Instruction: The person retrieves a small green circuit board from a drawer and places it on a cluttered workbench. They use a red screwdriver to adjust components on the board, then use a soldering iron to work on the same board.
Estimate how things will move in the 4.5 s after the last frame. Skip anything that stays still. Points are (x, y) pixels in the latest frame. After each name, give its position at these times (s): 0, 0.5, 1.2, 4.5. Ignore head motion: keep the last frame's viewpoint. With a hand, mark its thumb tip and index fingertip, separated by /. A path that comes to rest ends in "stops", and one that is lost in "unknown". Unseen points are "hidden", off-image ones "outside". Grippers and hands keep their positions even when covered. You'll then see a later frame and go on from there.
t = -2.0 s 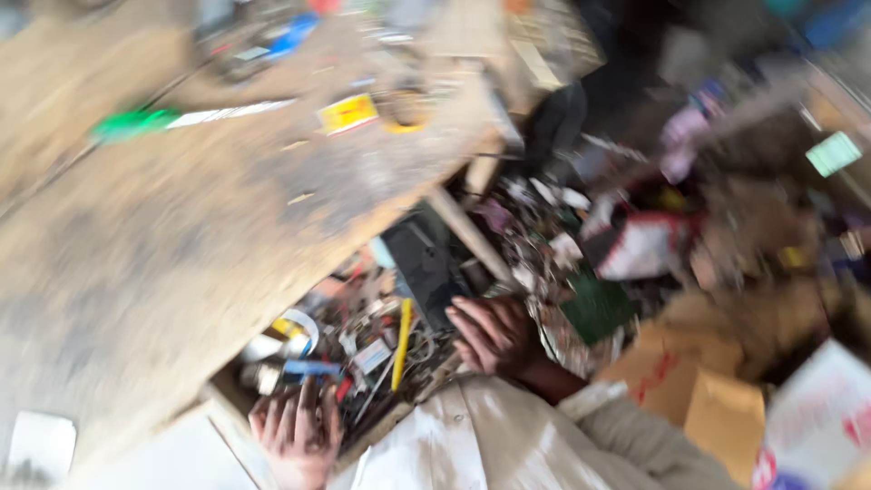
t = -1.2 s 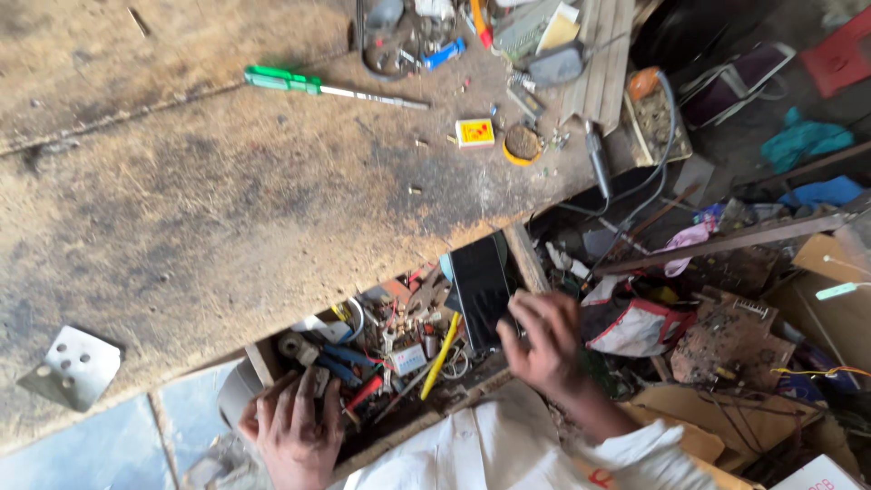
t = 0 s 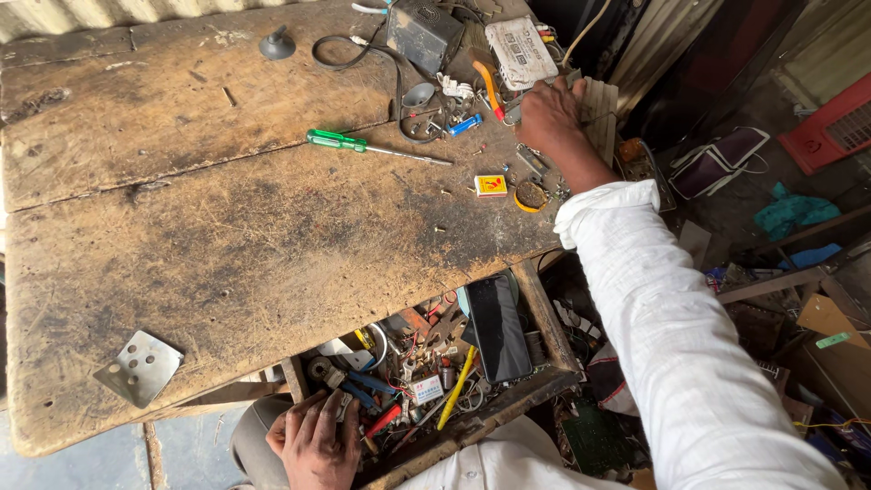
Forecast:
small green and tan circuit board with white wire: hidden (518, 108) (540, 120) (413, 281)
left hand: (352, 406)/(337, 389) (354, 405)/(337, 390) (352, 407)/(338, 393) outside/(585, 466)
right hand: (513, 131)/(525, 112) (531, 101)/(532, 104) (567, 128)/(560, 121) (534, 110)/(552, 79)

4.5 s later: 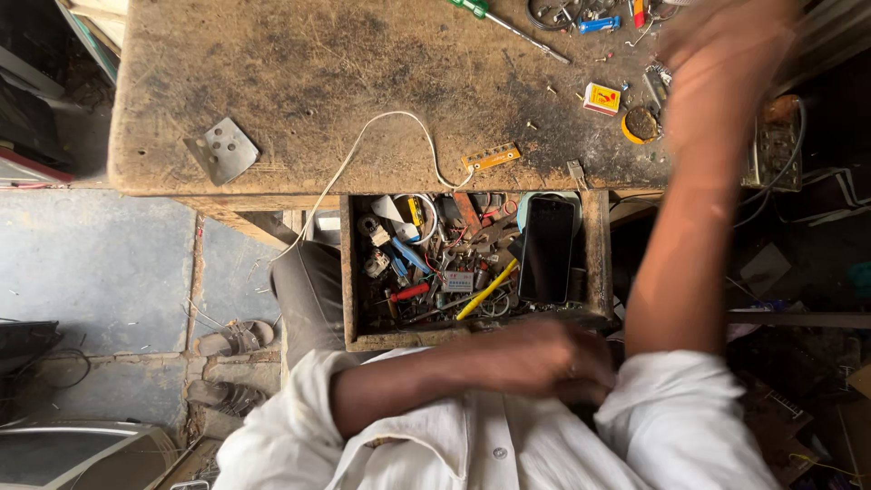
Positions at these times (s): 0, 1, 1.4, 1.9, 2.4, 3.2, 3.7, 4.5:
small green and tan circuit board with white wire: (491, 158) (495, 219) (501, 218) (495, 225) (501, 228) (505, 239) (511, 242) (512, 245)
left hand: (600, 402)/(598, 380) (480, 218)/(482, 207) (465, 217)/(475, 199) (476, 223)/(479, 202) (487, 229)/(489, 203) (491, 237)/(495, 211) (494, 240)/(499, 216) (501, 242)/(502, 211)
right hand: outside (505, 234)/(515, 223) (514, 239)/(520, 226) (515, 248)/(508, 230) (520, 248)/(513, 234) (511, 244)/(507, 239) (515, 241)/(513, 234) (519, 242)/(514, 225)

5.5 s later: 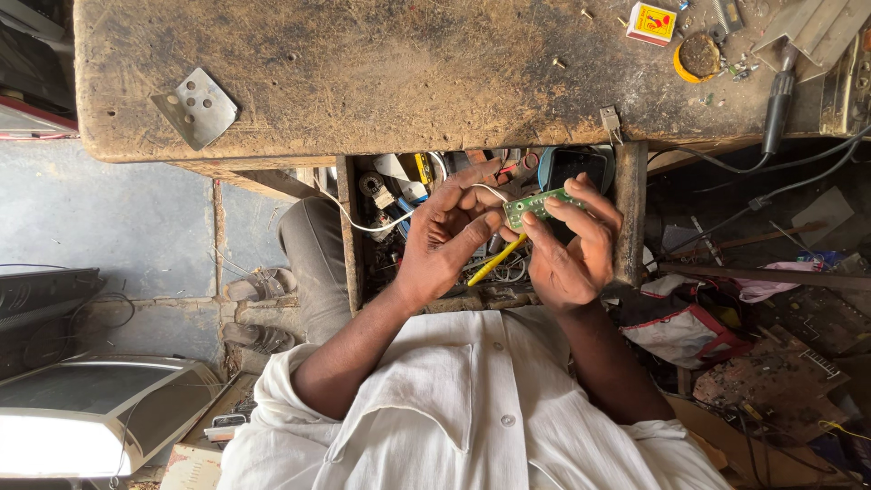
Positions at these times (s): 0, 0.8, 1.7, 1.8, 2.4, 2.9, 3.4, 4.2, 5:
small green and tan circuit board with white wire: (542, 206) (536, 202) (551, 200) (560, 194) (519, 123) (502, 99) (503, 108) (495, 105) (511, 100)
small red screwdriver: hidden hidden hidden (416, 260) (416, 260) (416, 260) (416, 260) (689, 172) (752, 55)
left hand: (499, 221)/(498, 162) (489, 208)/(489, 166) (449, 188)/(443, 149) (397, 162)/(379, 114) outside (473, 122)/(477, 87) (462, 125)/(457, 110) (461, 145)/(497, 69) (461, 143)/(533, 82)
right hand: (526, 215)/(521, 216) (554, 214)/(586, 181) (579, 208)/(591, 177) (588, 204)/(600, 173) (541, 134)/(549, 99) (567, 122)/(575, 98) (457, 261)/(450, 248) (647, 173)/(677, 150) (692, 85)/(749, 31)

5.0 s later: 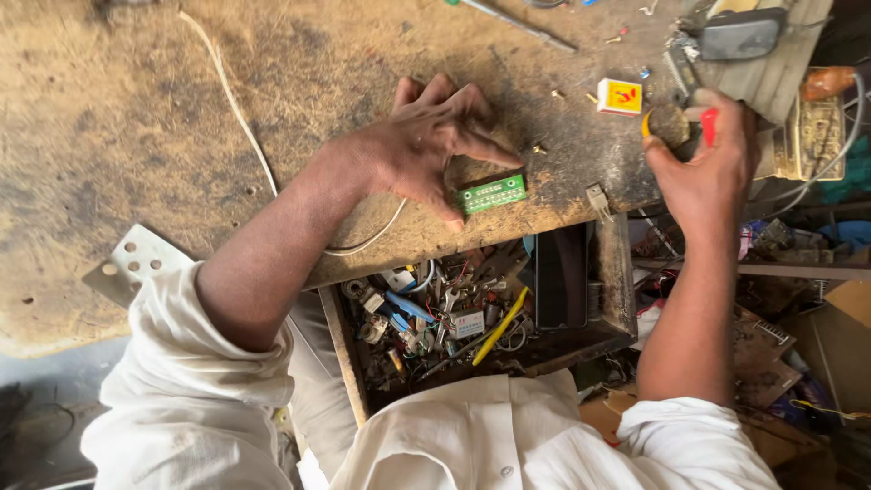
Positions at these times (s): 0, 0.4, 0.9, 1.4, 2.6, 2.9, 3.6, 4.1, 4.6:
small red screwdriver: (709, 127) (626, 142) (674, 141) (631, 145) (628, 154) (619, 152) (617, 151) (662, 168) (556, 230)
round yellow flux tin: (666, 129) (582, 153) stops
right hand: (654, 148)/(700, 100) (592, 164)/(621, 113) (654, 136)/(669, 123) (614, 152)/(640, 135) (615, 157)/(640, 146) (608, 156)/(629, 144) (608, 153)/(626, 143) (659, 178)/(681, 163) (553, 231)/(563, 219)

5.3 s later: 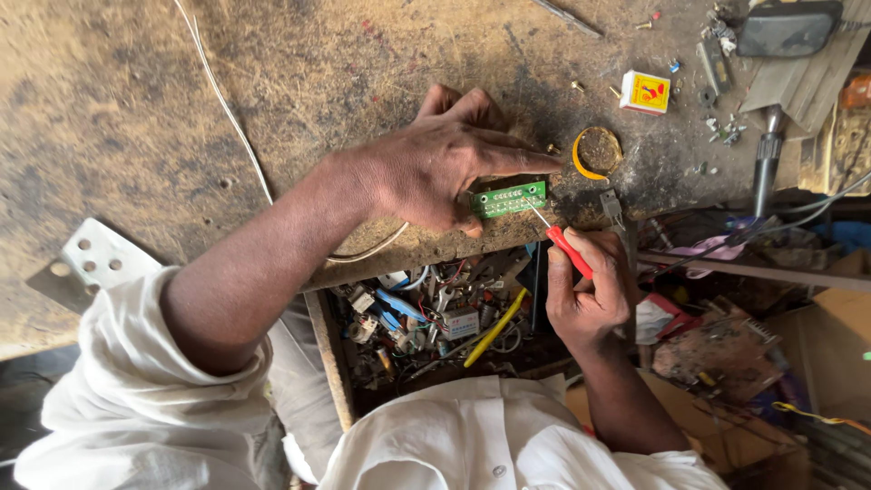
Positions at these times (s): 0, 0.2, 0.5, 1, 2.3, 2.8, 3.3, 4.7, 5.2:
small red screwdriver: (563, 246) (564, 250) (567, 249) (557, 238) (549, 240) (554, 241) (548, 245) (537, 251) (536, 252)
left hand: (472, 246)/(562, 172) (472, 241)/(564, 178) (470, 258)/(559, 157) (465, 257)/(555, 148) (465, 257)/(552, 152) (467, 256)/(552, 152) (465, 255)/(550, 152) (462, 254)/(544, 157) (449, 225)/(533, 176)
right hand: (556, 244)/(572, 231) (558, 251)/(574, 238) (564, 246)/(577, 236) (555, 235)/(565, 224) (544, 239)/(555, 227) (553, 237)/(561, 225) (545, 241)/(553, 227) (531, 250)/(539, 236) (532, 248)/(540, 235)

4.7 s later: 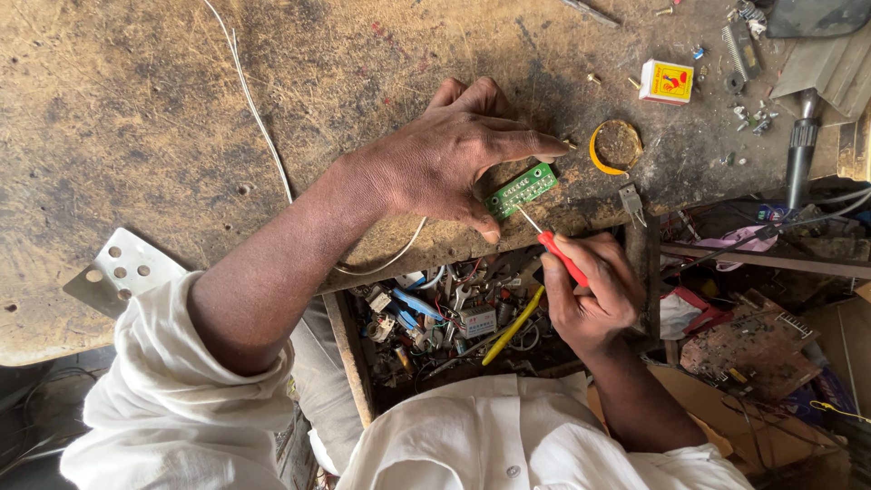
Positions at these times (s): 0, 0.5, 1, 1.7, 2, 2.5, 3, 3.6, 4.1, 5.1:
small red screwdriver: (557, 250) (556, 252) (551, 258) (557, 249) (552, 251) (550, 252) (546, 259) (525, 253) (527, 251) (538, 247)
left hand: (480, 254)/(563, 155) (467, 226)/(552, 175) (475, 240)/(564, 153) (473, 231)/(539, 188) (470, 219)/(543, 187) (470, 220)/(539, 185) stops
right hand: (551, 249)/(558, 235) (552, 247)/(560, 234) (550, 251)/(552, 235) (569, 249)/(563, 235) (563, 253)/(561, 238) (555, 253)/(558, 237) (541, 259)/(549, 247) (529, 263)/(532, 254) (530, 260)/(529, 257) (540, 255)/(529, 256)

